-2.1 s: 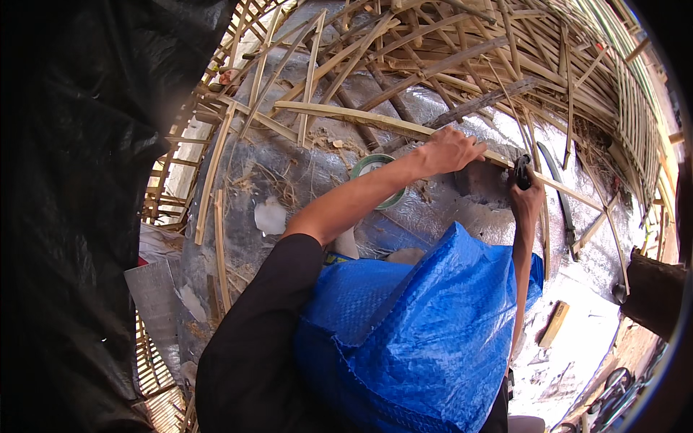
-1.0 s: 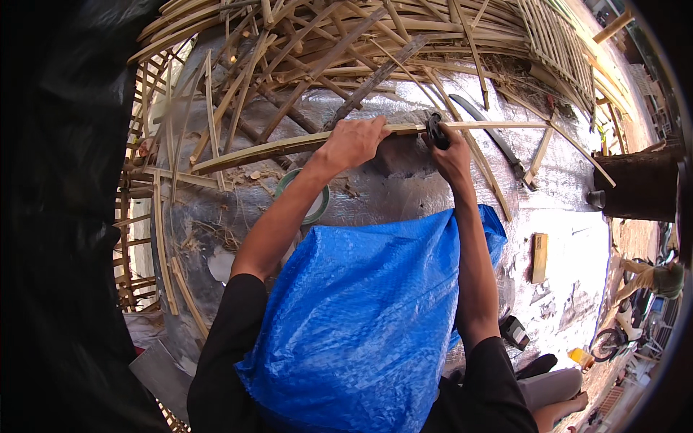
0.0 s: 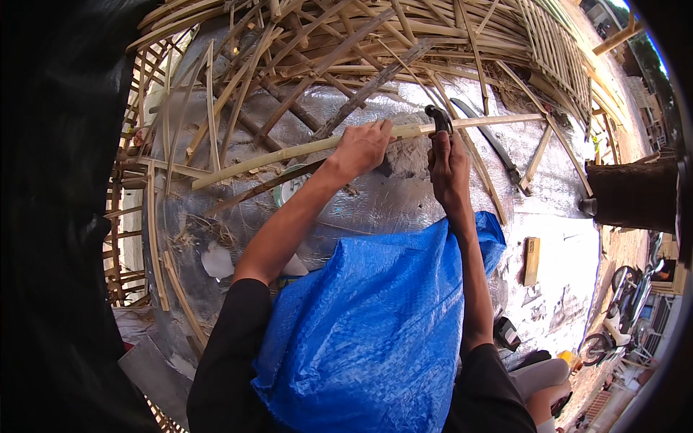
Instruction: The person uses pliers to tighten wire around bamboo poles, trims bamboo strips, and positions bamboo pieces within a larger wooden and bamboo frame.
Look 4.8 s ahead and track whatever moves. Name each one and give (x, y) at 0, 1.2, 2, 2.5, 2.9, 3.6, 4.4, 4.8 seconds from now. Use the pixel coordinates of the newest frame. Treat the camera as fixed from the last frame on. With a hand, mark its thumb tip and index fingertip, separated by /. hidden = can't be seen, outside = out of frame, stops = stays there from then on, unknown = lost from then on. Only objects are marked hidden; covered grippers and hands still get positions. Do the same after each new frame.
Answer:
T-shaped bamboo strip assembly: (370, 135) (376, 141) (355, 126) (348, 117) (346, 119) (349, 125) (360, 129) (369, 131)
black claw hammer: (441, 131) (433, 144) (417, 129) (423, 126) (420, 127) (415, 129) (415, 131) (430, 150)
left hand: (393, 137)/(386, 129) (395, 145)/(390, 129) (380, 129)/(379, 106) (226, 151)/(230, 142) (214, 135)/(246, 109) (206, 133)/(239, 121) (207, 133)/(236, 133) (209, 145)/(235, 142)
right hand: (436, 133)/(432, 140) (434, 129)/(431, 150) (417, 140)/(415, 122) (423, 138)/(420, 120) (420, 136)/(417, 121) (418, 140)/(416, 122) (413, 141)/(413, 125) (421, 141)/(424, 155)

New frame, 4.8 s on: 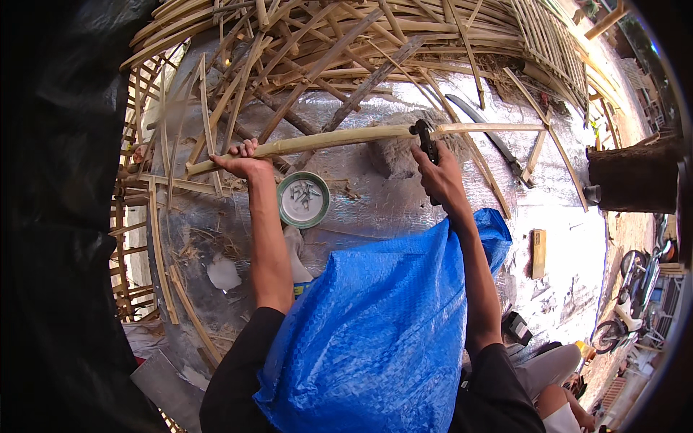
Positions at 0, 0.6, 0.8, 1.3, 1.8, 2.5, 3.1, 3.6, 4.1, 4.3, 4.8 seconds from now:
T-shaped bamboo strip assembly: (366, 134) (368, 138) (370, 138) (366, 140) (364, 142) (364, 142) (360, 143) (361, 131) (365, 130) (364, 131) (351, 133)
black claw hammer: (428, 149) (427, 148) (455, 130) (453, 129) (437, 128) (417, 142) (410, 154) (460, 150) (459, 150) (449, 139) (399, 120)
left hand: (208, 158)/(233, 154) (207, 160)/(233, 154) (209, 161)/(235, 158) (208, 162)/(235, 160) (203, 166)/(231, 160) (210, 172)/(235, 168) (211, 169)/(234, 168) (219, 167)/(239, 167) (210, 165)/(234, 161) (195, 164)/(220, 138) (199, 171)/(217, 136)
right hand: (418, 141)/(422, 155) (438, 130)/(427, 152) (440, 131)/(427, 153) (458, 139)/(434, 158) (452, 136)/(433, 162) (435, 140)/(427, 169) (432, 138)/(421, 170) (468, 134)/(445, 150) (451, 134)/(437, 155) (421, 138)/(431, 146) (404, 135)/(409, 127)

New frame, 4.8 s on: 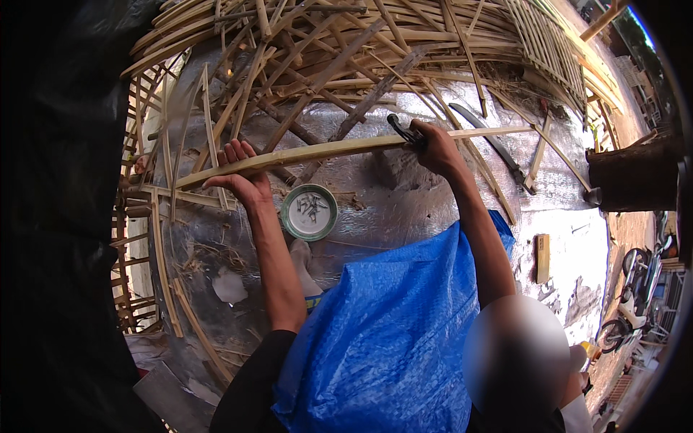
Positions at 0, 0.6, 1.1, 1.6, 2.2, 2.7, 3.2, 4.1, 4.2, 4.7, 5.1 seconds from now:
T-shaped bamboo strip assembly: (355, 145) (348, 147) (366, 140) (380, 143) (256, 37) (308, 39) (272, 64) (266, 107) (248, 110) (250, 148) (235, 155)
black claw hammer: (406, 132) (404, 133) (462, 127) (496, 140) (419, 144) (429, 180) stops
left hand: (202, 184)/(220, 150) (206, 183)/(226, 162) (247, 138)/(196, 156) (360, 152)/(342, 145) outside (268, 11)/(357, 34) (168, 42)/(258, 3) (163, 94)/(217, 63) (151, 113)/(206, 78) (91, 180)/(137, 141) (87, 192)/(120, 149)
right hand: (407, 145)/(413, 137) (410, 142)/(409, 133) (445, 126)/(455, 127) (473, 129)/(477, 137) (407, 148)/(423, 143) (371, 190)/(367, 164) (373, 200)/(377, 192) (378, 196)/(393, 190) (381, 193)/(398, 181) (398, 186)/(407, 153) (403, 179)/(412, 151)

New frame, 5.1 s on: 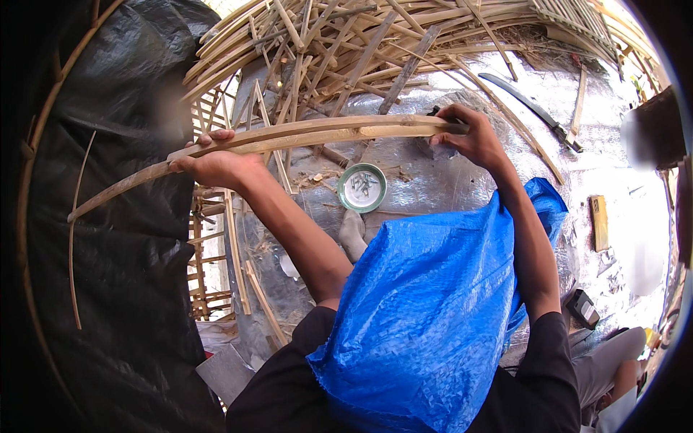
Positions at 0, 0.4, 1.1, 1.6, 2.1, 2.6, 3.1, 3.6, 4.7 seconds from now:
T-shaped bamboo strip assembly: (281, 135) (280, 139) (277, 142) (284, 151) (294, 150) (281, 121) (294, 116) (298, 124) (335, 111)
left hand: (169, 173)/(194, 143) (174, 157)/(201, 135) (179, 154)/(211, 139) (178, 169)/(218, 154) (188, 183)/(212, 170) (208, 138)/(220, 125) (269, 107)/(266, 109) (286, 113)/(280, 117) (327, 109)/(322, 108)
right hand: (431, 143)/(437, 118) (432, 151)/(440, 138) (429, 133)/(438, 144) (441, 159)/(440, 136) (446, 134)/(451, 116) (463, 116)/(469, 112) (474, 110)/(475, 129) (474, 115)/(476, 130) (474, 104)/(474, 123)

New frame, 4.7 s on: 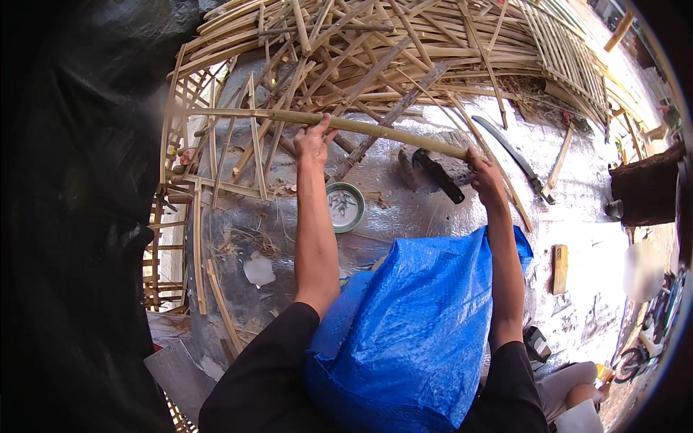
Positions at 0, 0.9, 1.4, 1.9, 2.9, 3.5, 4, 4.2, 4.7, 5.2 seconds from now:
T-shaped bamboo strip assembly: (334, 122) (329, 101) (345, 111) (357, 104) (367, 103) (366, 96) (362, 103) (362, 103) (353, 99) (364, 106)
left hand: (325, 117)/(319, 115) (341, 98)/(330, 96) (336, 103)/(333, 104) (343, 93)/(344, 96) (347, 110)/(340, 112) (321, 221)/(317, 215) (347, 208)/(342, 205) (349, 207)/(346, 205) (359, 200)/(353, 196) (358, 201)/(354, 199)
right hand: (470, 148)/(465, 164) (471, 157)/(475, 155) (471, 155)/(474, 150) (474, 161)/(477, 156) (473, 161)/(474, 154) (488, 165)/(490, 156) (481, 165)/(483, 155) stops

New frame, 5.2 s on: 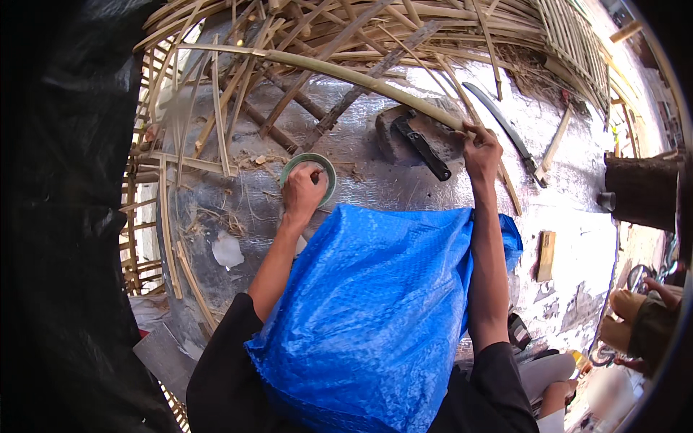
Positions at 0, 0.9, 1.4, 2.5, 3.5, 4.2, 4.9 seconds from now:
T-shaped bamboo strip assembly: (327, 68) (351, 76) (344, 69) (343, 74) (342, 72) stops
black claw hammer: (420, 145) (420, 145) (420, 145) (420, 145) (420, 145) (425, 152) (494, 156)
small metal nail: (318, 173) (465, 126) (460, 114) (456, 120) (459, 122) stops
left hand: (323, 174)/(318, 172) (464, 130)/(470, 121) (462, 114)/(461, 109) (456, 118)/(458, 113) (457, 124)/(461, 121) stops
right hand: (466, 137)/(466, 124) (460, 137)/(461, 127) (464, 135)/(461, 122) (462, 140)/(465, 129) (460, 142)/(461, 129) (441, 175)/(447, 165) (499, 162)/(485, 177)

